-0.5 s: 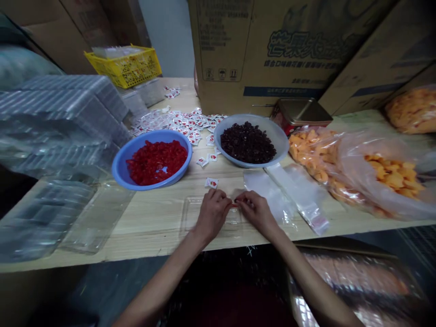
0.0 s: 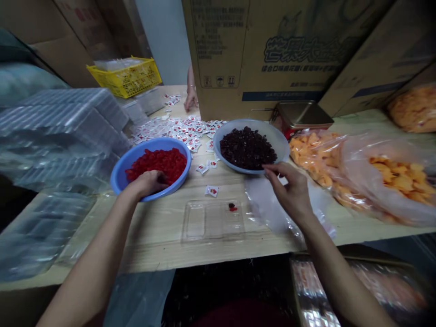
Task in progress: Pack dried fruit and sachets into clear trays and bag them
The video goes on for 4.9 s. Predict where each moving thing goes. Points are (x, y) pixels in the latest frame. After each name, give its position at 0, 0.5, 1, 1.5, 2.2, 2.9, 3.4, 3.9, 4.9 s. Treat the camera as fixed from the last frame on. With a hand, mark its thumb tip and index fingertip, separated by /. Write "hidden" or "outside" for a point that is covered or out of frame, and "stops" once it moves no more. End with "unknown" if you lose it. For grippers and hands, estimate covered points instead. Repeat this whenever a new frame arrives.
red dried fruit piece: hidden hidden (221, 217) (230, 217) stops
dark dried fruit piece: hidden hidden (252, 183) (232, 217) stops
left hand: (166, 186)/(164, 183) (163, 176)/(164, 172) (218, 211)/(220, 211) (211, 212)/(216, 207) (171, 186)/(171, 185) (175, 181)/(172, 185) (224, 214)/(229, 213) (233, 230)/(238, 228) (213, 191)/(214, 188)
right hand: (268, 171)/(262, 169) (261, 161)/(256, 159) (255, 183)/(254, 180) (241, 220)/(234, 217) (270, 191)/(266, 187) (256, 153)/(253, 153) (243, 221)/(239, 211) (241, 231)/(234, 229) (247, 231)/(241, 222)

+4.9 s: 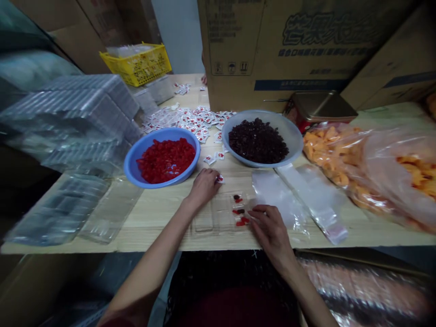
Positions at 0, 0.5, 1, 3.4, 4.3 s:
white and red sachet: (219, 180) (217, 183) (225, 199) (220, 192) (220, 192)
left hand: (219, 182)/(220, 179) (216, 187)/(218, 179) (220, 199)/(221, 197) (197, 213)/(201, 199) (201, 203)/(204, 193)
right hand: (252, 223)/(246, 213) (237, 234)/(229, 218) (231, 227)/(227, 211) (426, 195)/(427, 198) (213, 195)/(210, 198)

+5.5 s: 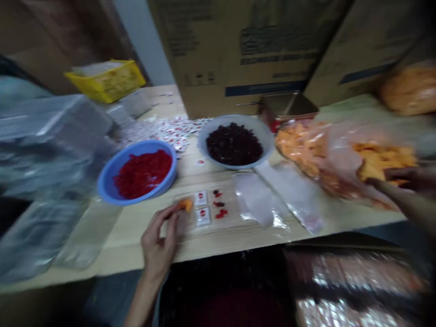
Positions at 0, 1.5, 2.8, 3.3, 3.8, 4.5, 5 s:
clear compartment tray: (202, 209) (202, 209) (202, 209) (202, 209) (202, 209) (198, 207) (205, 235)
clear plastic lid: (87, 234) (87, 234) (80, 236) outside (185, 226) (197, 207) (203, 236)
white and red sachet: (201, 197) (201, 197) (201, 197) (201, 197) (201, 197) (201, 197) (205, 220)
white and red sachet: (202, 215) (202, 215) (202, 215) (202, 215) (202, 215) (202, 215) (208, 243)
orange dried fruit slice: (185, 204) (185, 204) (185, 204) (185, 204) (185, 204) (185, 204) (185, 228)
orange dried fruit slice: (371, 170) (180, 220) (181, 221) (181, 221) (181, 221) (181, 221) (183, 247)
left hand: (175, 221)/(177, 210) (175, 223)/(178, 214) (101, 233)/(103, 235) outside (134, 243)/(147, 230) (172, 201)/(173, 195) (176, 236)/(175, 219)
right hand: (362, 175)/(365, 175) (183, 222)/(183, 221) (221, 262)/(218, 254) (210, 262)/(205, 250) (220, 228)/(223, 209) (218, 208)/(223, 193) (225, 226)/(234, 202)

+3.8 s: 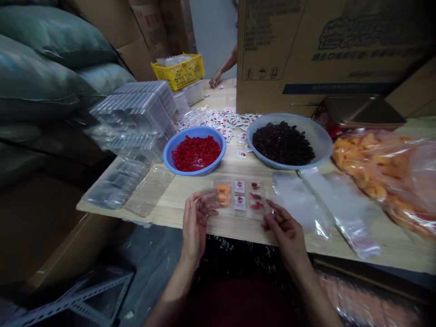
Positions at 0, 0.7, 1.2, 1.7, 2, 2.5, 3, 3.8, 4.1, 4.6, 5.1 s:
clear compartment tray: (240, 196) (239, 193) (246, 218) (242, 214) (228, 206) (229, 203) (265, 203) (269, 214) (265, 215) (269, 208) (276, 207)
clear plastic lid: (235, 203) (239, 193) (246, 218) (243, 213) (229, 206) (230, 202) (266, 202) (270, 213) (266, 214) (270, 207) (277, 206)
clear plastic bag: (300, 203) (300, 203) (300, 203) (300, 203) (292, 195) (294, 196) (299, 196) (293, 193) (293, 194) (292, 194) (286, 200)
white and red sachet: (239, 186) (239, 186) (247, 206) (239, 202) (224, 195) (226, 192) (261, 191) (267, 202) (265, 203) (268, 197) (276, 196)
white and red sachet: (240, 203) (240, 203) (247, 227) (247, 222) (234, 213) (235, 209) (272, 211) (276, 223) (271, 225) (276, 217) (285, 214)
orange dried fruit slice: (223, 189) (223, 189) (226, 207) (221, 211) (210, 208) (212, 205) (243, 201) (250, 209) (244, 207) (250, 203) (259, 203)
orange dried fruit slice: (223, 200) (223, 200) (226, 221) (229, 227) (217, 222) (219, 219) (252, 215) (258, 227) (250, 224) (257, 219) (268, 219)
left hand: (198, 202)/(204, 196) (218, 181)/(218, 177) (223, 209)/(220, 196) (229, 217)/(228, 206) (217, 212)/(216, 200) (218, 210)/(218, 198) (251, 203)/(248, 194) (260, 215)/(256, 205) (255, 213)/(251, 199) (259, 207)/(255, 197) (271, 206)/(269, 202)
right hand: (266, 215)/(268, 201) (260, 199)/(265, 187) (272, 216)/(278, 198) (297, 214)/(299, 202) (294, 210)/(293, 215) (310, 201)/(312, 210) (302, 203)/(306, 212) (301, 204)/(300, 206) (300, 197)/(300, 202) (300, 202)/(299, 207) (293, 193)/(290, 195)

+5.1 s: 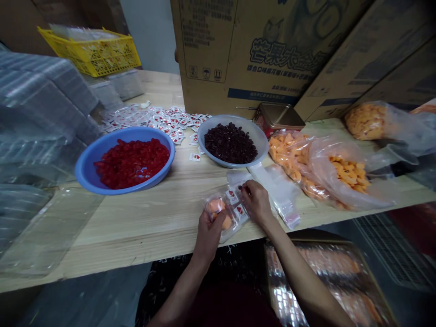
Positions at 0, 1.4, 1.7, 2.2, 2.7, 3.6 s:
clear compartment tray: (232, 207) (250, 196) (251, 195) (254, 196) (264, 203) (246, 219)
clear plastic lid: (232, 207) (250, 196) (251, 195) (254, 196) (264, 203) (246, 219)
clear plastic bag: (239, 197) (251, 194) (252, 196) (254, 194) (264, 202) (252, 219)
orange dried fruit slice: (216, 206) (236, 196) (240, 196) (241, 195) (262, 197) (239, 204)
orange dried fruit slice: (225, 222) hidden hidden hidden (275, 204) (254, 213)
right hand: (244, 189)/(242, 192) (246, 221)/(245, 224) (238, 227)/(241, 213) (252, 217)/(247, 201) (293, 193)/(287, 186) (254, 219)/(257, 202)

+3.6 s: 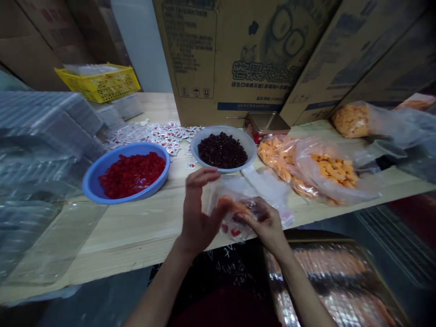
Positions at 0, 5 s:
left hand: (229, 198)/(225, 182) outside/(12, 233)
right hand: (240, 216)/(243, 201) (198, 259)/(187, 245)

